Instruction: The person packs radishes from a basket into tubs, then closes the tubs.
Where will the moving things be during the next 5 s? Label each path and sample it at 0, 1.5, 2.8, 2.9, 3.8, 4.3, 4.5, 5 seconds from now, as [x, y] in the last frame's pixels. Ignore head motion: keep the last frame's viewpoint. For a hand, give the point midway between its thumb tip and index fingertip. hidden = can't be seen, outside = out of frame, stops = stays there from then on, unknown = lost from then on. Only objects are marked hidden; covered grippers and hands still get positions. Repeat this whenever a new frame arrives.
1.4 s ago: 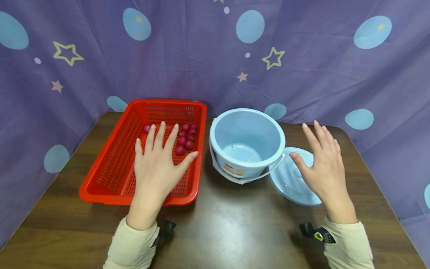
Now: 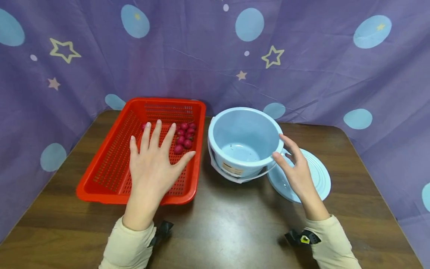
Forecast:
red radish: [178, 149] [178, 149] [178, 149] [178, 149] [180, 149] [180, 147] [182, 142] [185, 129]
left hand: [179, 139] [179, 123] [175, 147] [175, 148] [175, 150] [174, 147] [176, 144] [178, 130]

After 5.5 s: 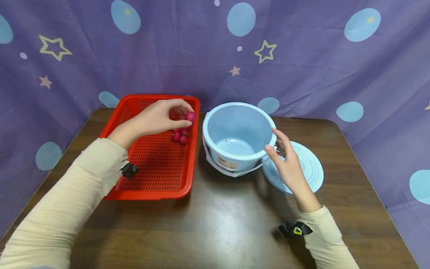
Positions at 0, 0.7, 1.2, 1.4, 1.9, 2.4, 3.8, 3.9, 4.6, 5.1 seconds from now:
red radish: [190, 117] [210, 119] [211, 125] [213, 130] [250, 153] stops
left hand: [187, 119] [206, 121] [208, 127] [208, 129] [203, 124] [188, 122] [182, 139] [181, 139] [179, 142] [180, 138]

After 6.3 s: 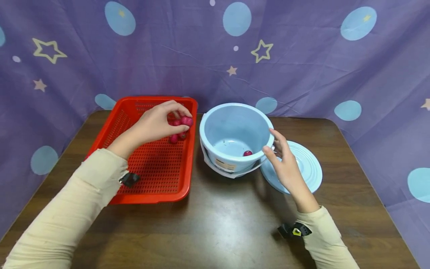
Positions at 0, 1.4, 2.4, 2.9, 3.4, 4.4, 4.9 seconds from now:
red radish: [187, 121] [214, 130] [244, 143] stops
left hand: [184, 123] [211, 133] [193, 117] [180, 120] [173, 125] [171, 138] [170, 139]

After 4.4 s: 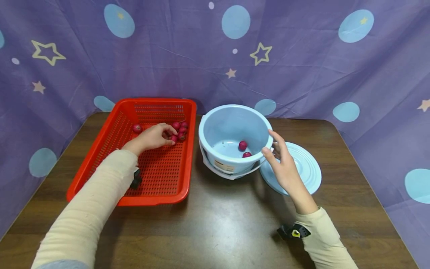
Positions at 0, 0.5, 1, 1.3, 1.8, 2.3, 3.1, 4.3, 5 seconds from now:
red radish: [173, 139] [173, 140] [174, 139] [175, 135] [176, 129] [183, 123] [198, 119] [213, 132] [232, 145]
left hand: [170, 140] [169, 141] [170, 140] [171, 136] [171, 130] [178, 125] [193, 121] [208, 134] [207, 134]

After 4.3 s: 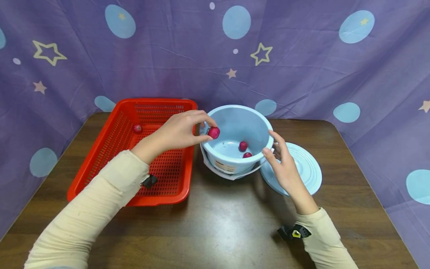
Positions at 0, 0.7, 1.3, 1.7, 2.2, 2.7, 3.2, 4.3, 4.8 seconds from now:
red radish: [214, 132] [233, 145] stops
left hand: [208, 135] [208, 135] [193, 124] [183, 123] [179, 127] [180, 135] [179, 138] [178, 139] [177, 134]

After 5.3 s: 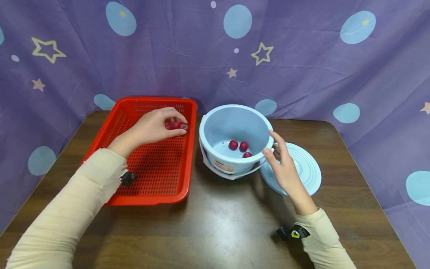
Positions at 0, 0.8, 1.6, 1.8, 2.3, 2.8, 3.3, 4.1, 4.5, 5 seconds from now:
red radish: [183, 127] [206, 125] [216, 136] [215, 135] [237, 154] stops
red radish: [137, 127] [137, 127] [137, 127] [137, 127] hidden hidden hidden [142, 124] [145, 124] [152, 116]
left hand: [180, 129] [202, 128] [213, 138] [212, 137] [184, 118] [158, 114] [147, 122] [142, 128] [147, 126] [152, 119]

